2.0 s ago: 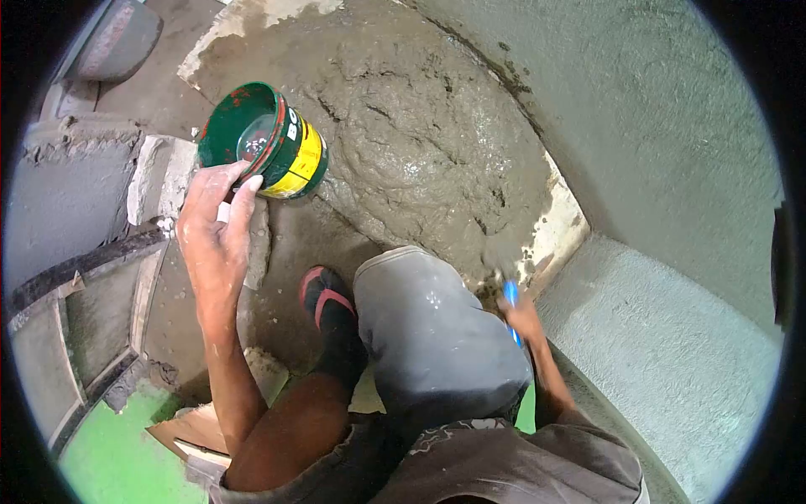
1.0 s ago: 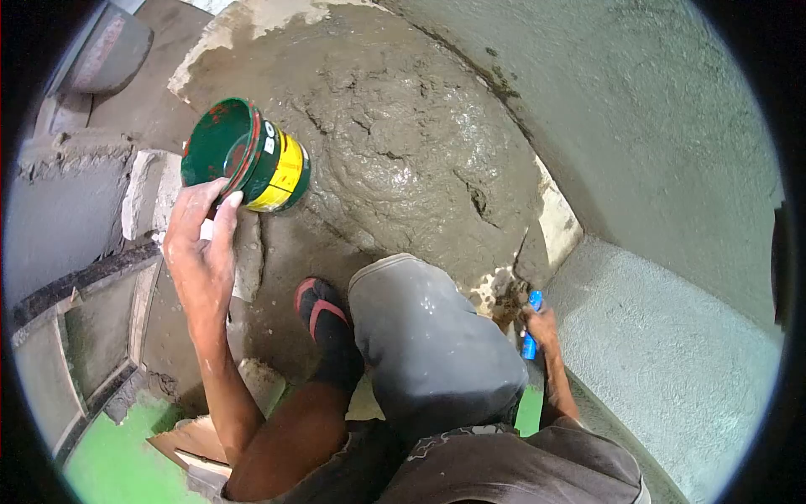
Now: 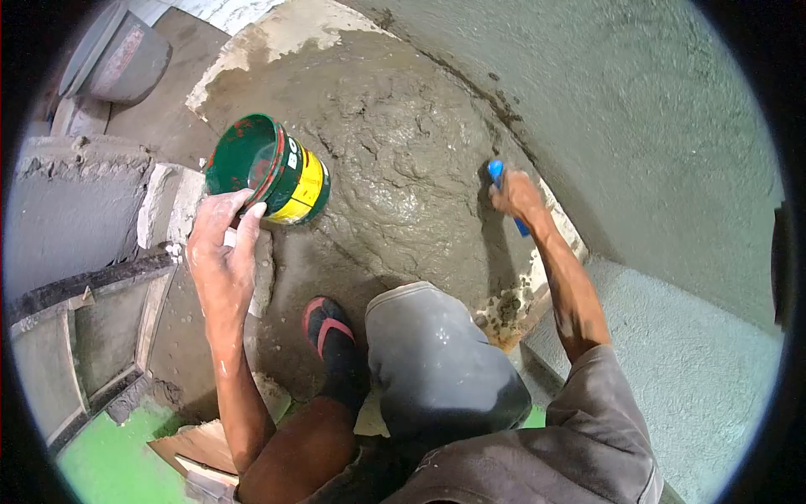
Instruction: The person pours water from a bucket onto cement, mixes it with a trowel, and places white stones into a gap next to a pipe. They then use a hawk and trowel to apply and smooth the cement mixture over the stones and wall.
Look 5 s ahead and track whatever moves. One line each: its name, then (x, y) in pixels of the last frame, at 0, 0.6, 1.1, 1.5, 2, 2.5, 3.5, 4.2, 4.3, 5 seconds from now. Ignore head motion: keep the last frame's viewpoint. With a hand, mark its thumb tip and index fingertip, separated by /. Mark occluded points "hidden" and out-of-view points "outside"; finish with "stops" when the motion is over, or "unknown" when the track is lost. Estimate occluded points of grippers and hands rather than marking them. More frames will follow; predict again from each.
green bucket with yellow label: (268, 170) (250, 181) (231, 185) (249, 180) (241, 183) (233, 186) (230, 192) (228, 191) (227, 192) (220, 195)
blue-handled trowel: (492, 161) (515, 178) (522, 174) (469, 116) (517, 144) (554, 171) (522, 167) (483, 114) (466, 117) (449, 99)
left hand: (256, 214)/(249, 199) (241, 221)/(231, 208) (229, 220)/(221, 207) (248, 219)/(242, 202) (240, 219)/(231, 204) (233, 221)/(227, 205) (235, 221)/(230, 207) (235, 222)/(228, 206) (234, 223)/(226, 207) (227, 224)/(221, 208)
right hand: (495, 191)/(505, 176) (529, 205)/(533, 185) (532, 197)/(538, 183) (485, 142)/(498, 143) (533, 175)/(538, 152) (564, 200)/(570, 189) (525, 194)/(536, 180) (494, 140)/(499, 130) (483, 144)/(487, 130) (471, 120)/(465, 103)

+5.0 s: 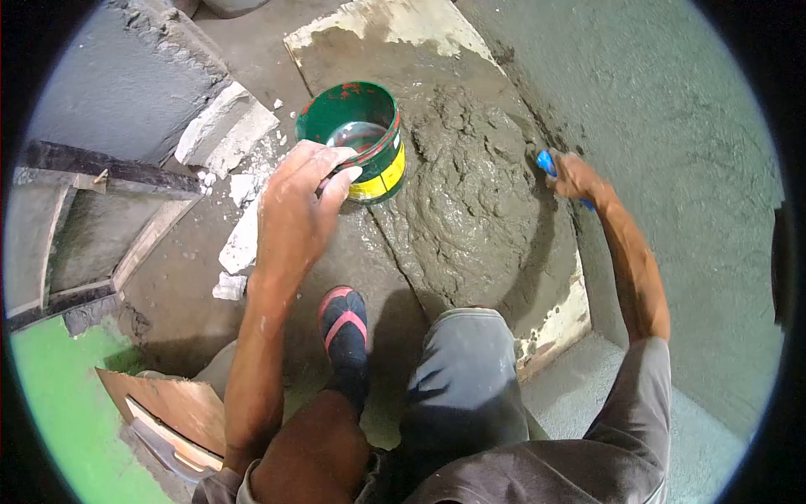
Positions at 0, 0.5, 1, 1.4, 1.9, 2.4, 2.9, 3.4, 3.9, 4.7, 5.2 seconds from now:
green bucket with yellow label: (351, 141) (329, 130) (284, 137) (259, 132) (266, 132) (289, 131) (295, 120) (266, 134) (279, 134) (264, 112) (267, 125)
blue-handled trowel: (542, 154) (588, 210) (498, 65) (494, 67) (488, 87) (517, 130) (565, 115) (512, 127) (567, 225) (445, 195) (401, 157)
left hand: (345, 175)/(344, 156) (321, 164)/(320, 144) (293, 168)/(289, 148) (273, 156)/(266, 143) (279, 158)/(274, 143) (289, 157)/(283, 141) (291, 148)/(284, 130) (278, 159)/(274, 139) (279, 161)/(276, 143) (268, 131)/(264, 119) (259, 150)/(254, 138)
right hand: (554, 180)/(553, 163) (590, 239)/(599, 218) (511, 76)/(513, 64) (507, 77)/(502, 62) (508, 96)/(488, 76) (551, 136)/(532, 111) (578, 135)/(576, 114) (527, 142)/(524, 130) (586, 244)/(584, 220) (439, 225)/(452, 233) (386, 153)/(384, 158)

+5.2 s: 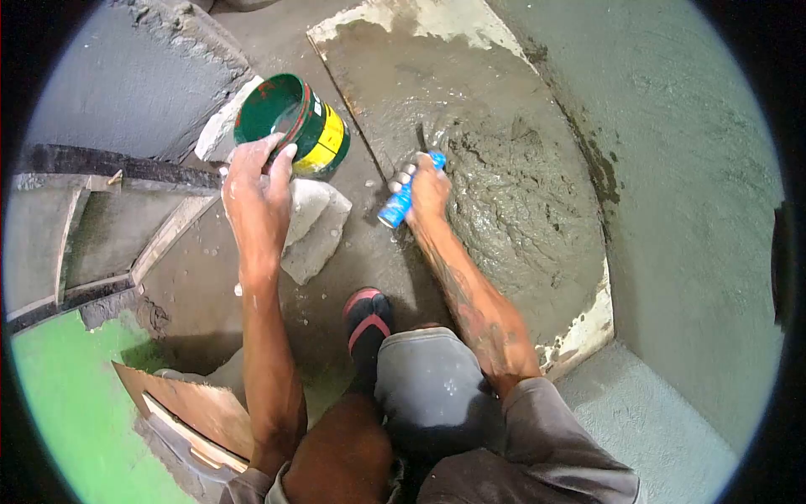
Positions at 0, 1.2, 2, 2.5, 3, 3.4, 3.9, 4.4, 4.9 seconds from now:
green bucket with yellow label: (293, 126) (362, 39) (360, 24) stops
blue-handled trowel: (433, 159) (447, 236) (583, 299) (522, 411) (548, 326) (601, 262) (561, 278) (549, 375) (580, 287)
left hand: (285, 153)/(278, 139) (356, 29)/(355, 23) (640, 265)/(641, 173) (569, 385)/(582, 340) (583, 398)/(595, 352) (589, 407)/(601, 357) (597, 407)/(605, 362) (572, 398)/(584, 344) (580, 399)/(597, 347)
right hand: (418, 154)/(416, 159) (438, 246)/(440, 257) (592, 300)/(571, 315) (515, 415)/(514, 415) (537, 336)/(533, 340) (591, 286)/(603, 276) (558, 300)/(561, 288) (540, 380)/(535, 381) (569, 307)/(577, 305)

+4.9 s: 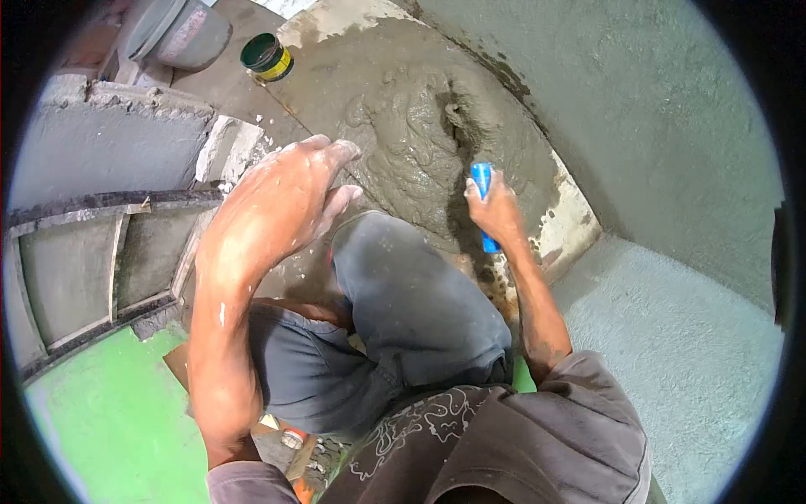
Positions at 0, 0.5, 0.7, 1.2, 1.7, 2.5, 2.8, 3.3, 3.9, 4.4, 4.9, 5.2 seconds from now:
blue-handled trowel: (480, 164) (512, 287) (495, 311) (448, 212) (458, 177) (419, 174) (477, 177) (479, 250) (485, 167) (495, 258) (482, 154) (482, 157)
left hand: (346, 187)/(345, 151) (336, 200)/(336, 165) (336, 204)/(338, 167) (312, 220)/(312, 179) (295, 215)/(295, 175) (299, 221)/(300, 179) (314, 208)/(314, 165) (331, 201)/(331, 162) (345, 198)/(345, 161) (317, 201)/(314, 164) stops
right hand: (475, 183)/(488, 182) (504, 299)/(514, 297) (484, 317)/(488, 317) (444, 222)/(458, 230) (470, 176)/(452, 194) (419, 175)/(422, 193) (488, 175)/(473, 198) (473, 260)/(486, 256) (486, 192)/(499, 184) (486, 275)/(495, 270) (474, 180)/(491, 173) (474, 182)/(491, 172)

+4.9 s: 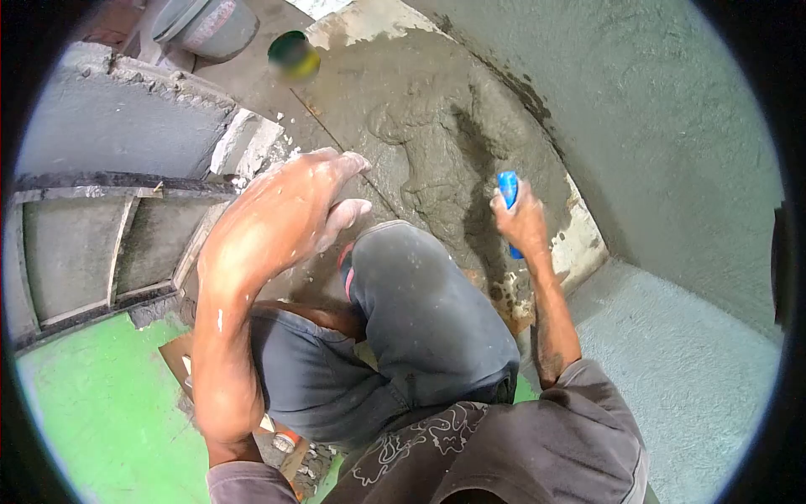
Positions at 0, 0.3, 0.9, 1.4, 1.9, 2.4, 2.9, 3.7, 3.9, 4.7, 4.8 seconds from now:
blue-handled trowel: (505, 173) (504, 175) (501, 208) (501, 183) (496, 176) (518, 178) (512, 210) (530, 201) (533, 192) (553, 235) (567, 227)
wooden float with blue-gray handle: hidden hidden hidden (202, 398) (202, 398) (202, 398) (225, 401) (229, 401) (223, 392) (225, 383) (225, 383)
left hand: (355, 204)/(355, 164) (355, 198)/(354, 163) (346, 204)/(345, 169) (330, 175)/(325, 141) (140, 242)/(130, 222) (155, 442)/(145, 435) (213, 401)/(207, 413) (215, 412)/(218, 415) (212, 408)/(216, 411) (181, 275)/(177, 272) (216, 245)/(215, 245)
right hand: (495, 197)/(511, 192) (495, 200)/(512, 191) (489, 225)/(492, 229) (495, 206)/(511, 197) (498, 203)/(509, 196) (525, 205)/(528, 193) (501, 222)/(515, 213) (521, 220)/(536, 220) (526, 209)/(536, 209) (539, 242)/(551, 240) (551, 244)/(568, 242)

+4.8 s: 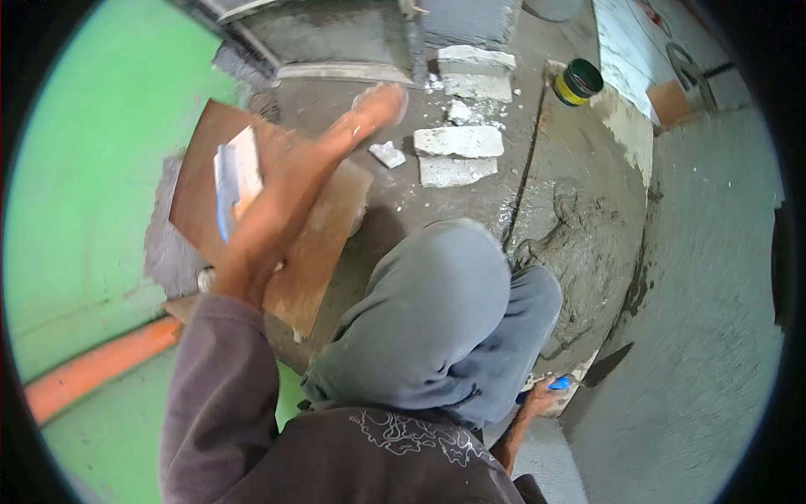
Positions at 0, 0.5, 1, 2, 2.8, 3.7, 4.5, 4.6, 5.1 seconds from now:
blue-handled trowel: (572, 379) (579, 368) (619, 276) (500, 150) (504, 139) (523, 155) (519, 161) (516, 160) (485, 158)
small white stone chunk: (388, 154) (391, 158) (418, 93) (470, 131) (468, 134) (470, 130) (465, 129) (462, 130) (456, 129)
left hand: (398, 106)/(394, 104) (372, 159)/(397, 143) (408, 99)/(410, 97) (469, 129)/(466, 134) (466, 133)/(461, 137) (469, 139)/(466, 119) (459, 137)/(464, 112) (456, 142)/(460, 116) (456, 135)/(445, 125)
right hand: (554, 377)/(561, 387) (562, 364)/(577, 369) (602, 279)/(606, 289) (488, 164)/(505, 167) (488, 158)/(504, 161) (512, 168)/(525, 180) (507, 173)/(521, 184) (504, 174)/(520, 185) (474, 173)/(492, 179)

